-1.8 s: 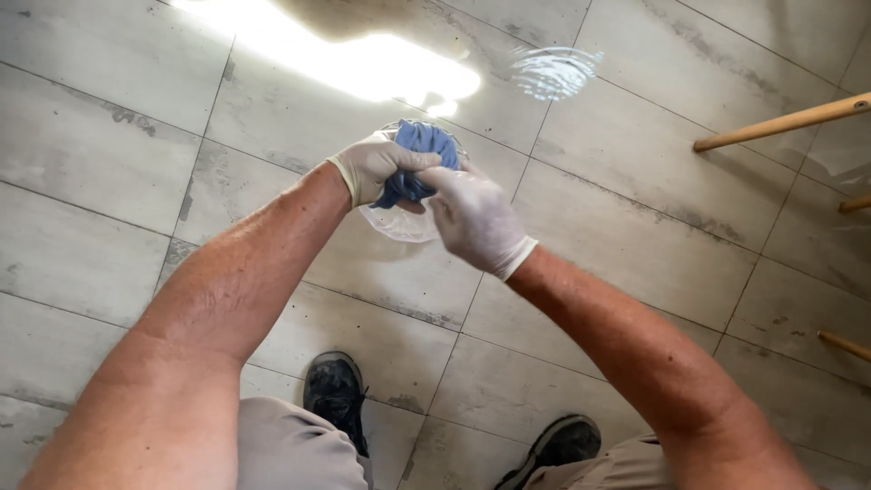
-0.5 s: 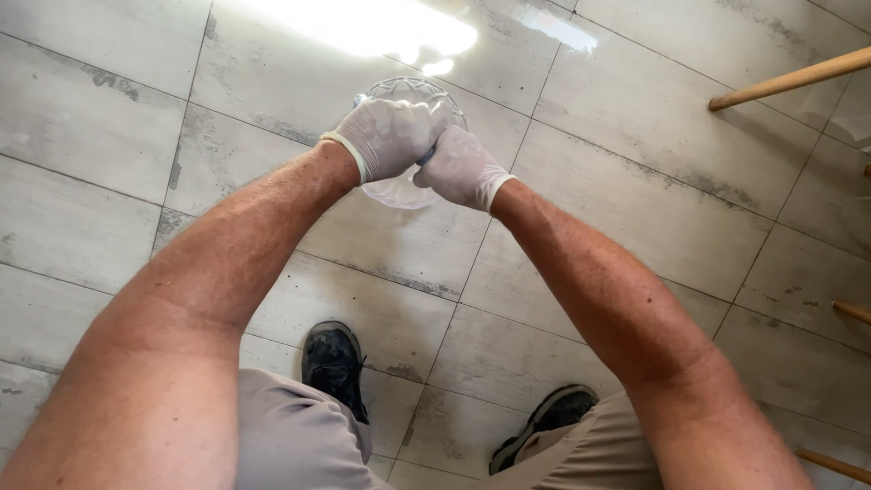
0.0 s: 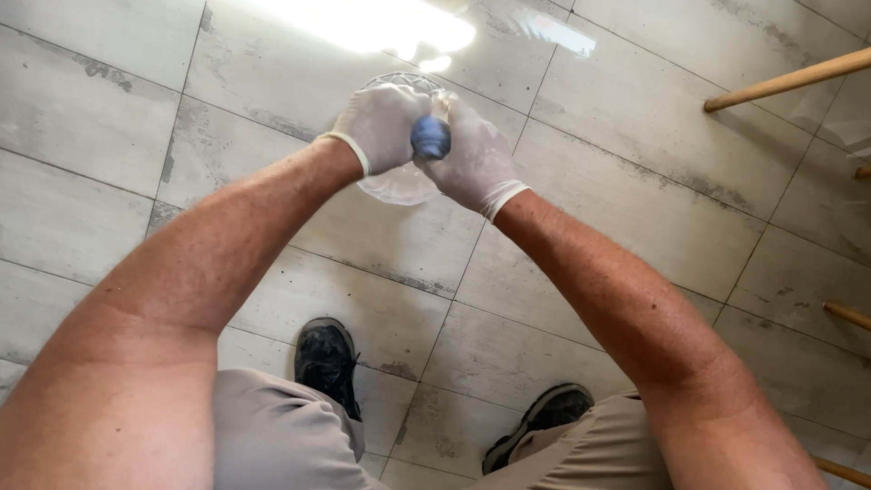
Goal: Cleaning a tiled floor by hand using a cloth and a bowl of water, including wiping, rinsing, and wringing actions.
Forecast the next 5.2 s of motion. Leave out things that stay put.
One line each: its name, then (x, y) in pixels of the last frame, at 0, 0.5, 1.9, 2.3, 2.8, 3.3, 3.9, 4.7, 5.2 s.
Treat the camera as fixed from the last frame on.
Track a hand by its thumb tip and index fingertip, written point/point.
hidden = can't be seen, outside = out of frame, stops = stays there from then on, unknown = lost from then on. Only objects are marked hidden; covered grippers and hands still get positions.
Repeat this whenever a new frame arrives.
blue cleaning cloth: (430, 136) (377, 167) (427, 147) (430, 144) (435, 135) (476, 84) (512, 36) (548, 72) (740, 69)
left hand: (404, 132)/(417, 129) (409, 170)/(402, 148) (432, 130)/(431, 113) (436, 127)/(431, 110) (413, 132)/(423, 105) (477, 89)/(446, 110) outside (573, 3)/(538, 58) (608, 60)/(594, 68)
right hand: (422, 151)/(436, 117) (447, 124)/(418, 114) (414, 184)/(415, 173) (416, 181)/(421, 173) (440, 159)/(441, 126) (492, 94)/(480, 98) (560, 95)/(557, 109) (684, 2)/(658, 10) unknown

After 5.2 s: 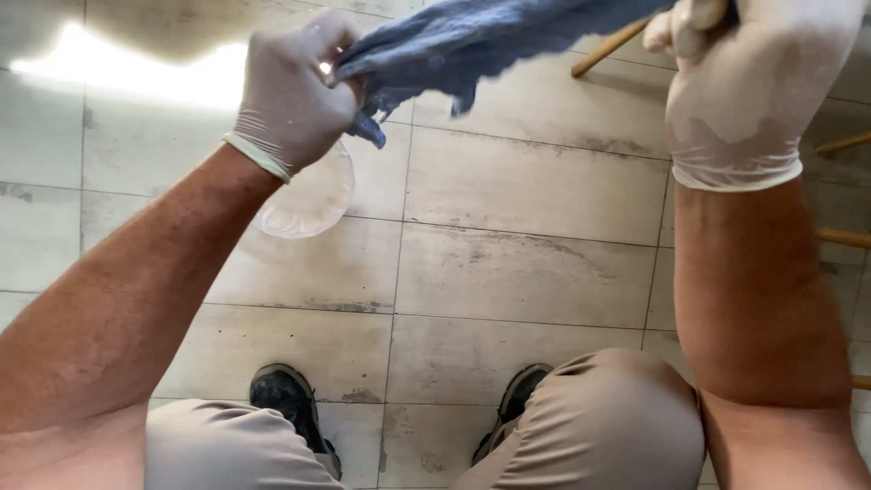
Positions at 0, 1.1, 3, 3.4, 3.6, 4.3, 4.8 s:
blue cleaning cloth: (483, 41) (742, 180) (559, 1) (477, 65) (488, 73) (469, 111) (445, 153)
left hand: (373, 64)/(359, 74) (667, 202)/(743, 142) outside (418, 158)/(418, 141) (429, 175)/(422, 141) (425, 231)/(414, 215) (425, 199)/(406, 197)

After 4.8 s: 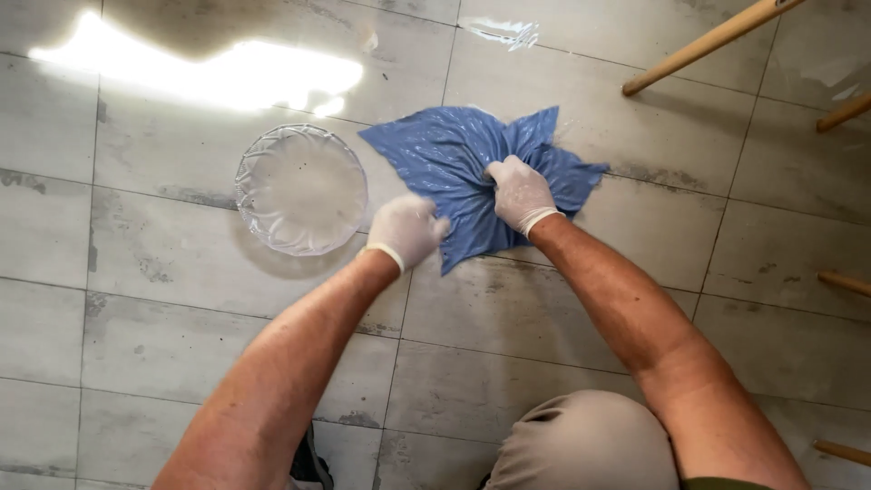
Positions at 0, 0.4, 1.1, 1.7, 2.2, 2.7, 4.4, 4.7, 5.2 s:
blue cleaning cloth: (476, 170) (447, 193) (232, 166) (258, 219) (311, 210) hidden hidden hidden (468, 86)
left hand: (450, 221)/(431, 216) (428, 119)/(444, 129) (260, 159)/(276, 153) (289, 230)/(277, 210) (312, 214)/(305, 197) (288, 192)/(293, 193) unknown
right hand: (492, 186)/(490, 171) (471, 188)/(454, 180) (266, 191)/(234, 161) (288, 180)/(263, 161) (312, 210)/(316, 194) (290, 239)/(301, 230) (309, 151)/(325, 135) (357, 146)/(351, 147) (480, 80)/(472, 109)

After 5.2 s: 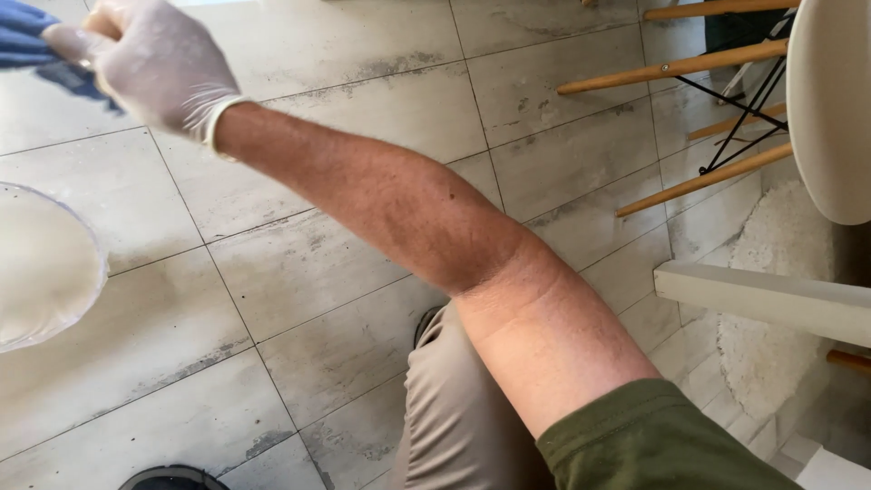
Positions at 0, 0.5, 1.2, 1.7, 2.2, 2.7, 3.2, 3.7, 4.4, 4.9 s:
blue cleaning cloth: (44, 48) outside (15, 35) (8, 124) outside outside outside (23, 140) outside (355, 92)
right hand: (45, 34)/(86, 75) (4, 22)/(28, 9) (35, 52)/outside outside outside outside outside (302, 171)/(303, 100) outside (418, 165)/(413, 153)

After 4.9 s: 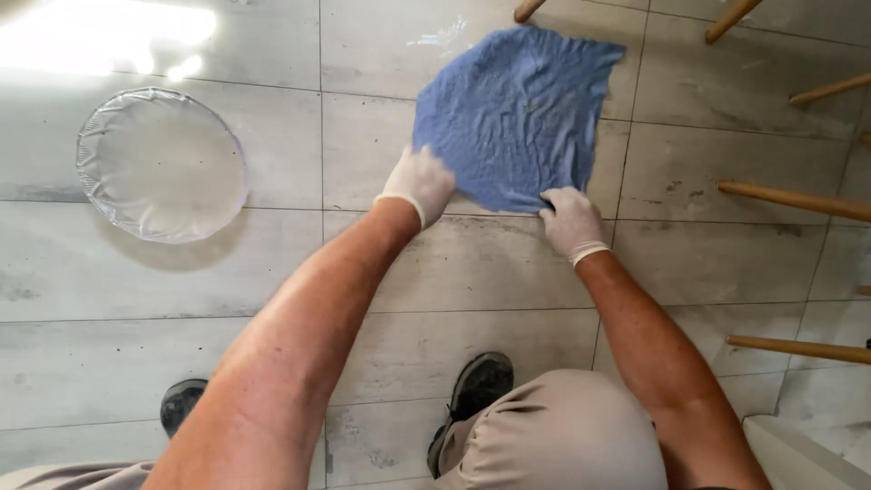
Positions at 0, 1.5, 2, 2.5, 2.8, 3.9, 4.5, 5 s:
blue cleaning cloth: (517, 120) (488, 120) (453, 141) (405, 166) (243, 145) (82, 220) (124, 184) (113, 170)
left hand: (438, 185)/(441, 190) (390, 233)/(381, 242) (379, 166)/(368, 166) (384, 106)/(437, 131) (206, 73)/(299, 127) (120, 235)/(124, 207) (106, 171)/(110, 148) (103, 178)/(99, 149)
right hand: (544, 209)/(545, 196) (468, 116)/(530, 78) (447, 145)/(438, 149) (413, 153)/(423, 135) (273, 136)/(243, 138) (115, 149)/(114, 163) (121, 201)/(125, 208) (90, 212)/(101, 187)

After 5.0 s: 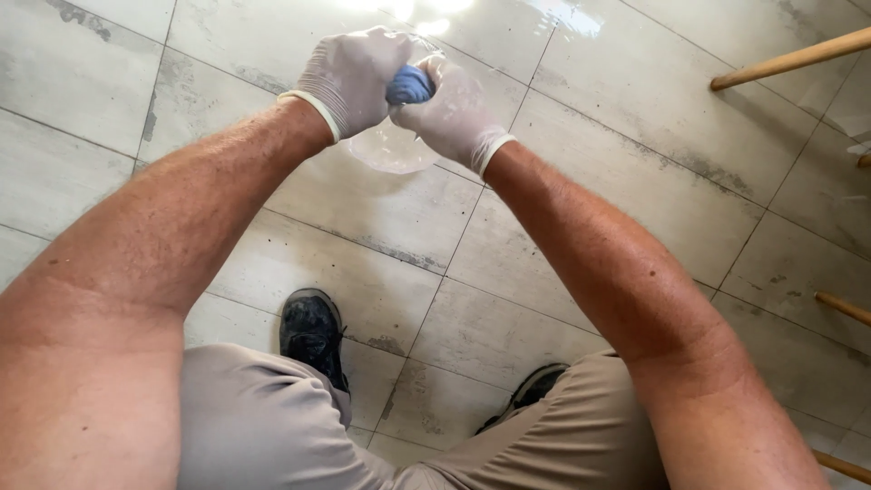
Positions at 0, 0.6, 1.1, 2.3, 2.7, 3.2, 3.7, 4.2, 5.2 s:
blue cleaning cloth: (410, 86) (389, 110) (410, 102) (405, 99) (404, 99) (402, 104) (408, 70) (445, 46) (469, 38)
left hand: (382, 89)/(396, 65) (411, 124)/(400, 104) (401, 100)/(402, 103) (394, 83)/(399, 61) (388, 89)/(399, 61) (388, 82)/(396, 66) (385, 71)/(390, 52) (427, 22)/(430, 46) outside/(471, 13)
right hand: (395, 113)/(407, 96) (431, 80)/(399, 53) (439, 98)/(432, 94) (395, 139)/(411, 124) (393, 141)/(421, 125) (397, 142)/(408, 132) (417, 90)/(412, 56) (476, 75)/outside outside/(521, 23)

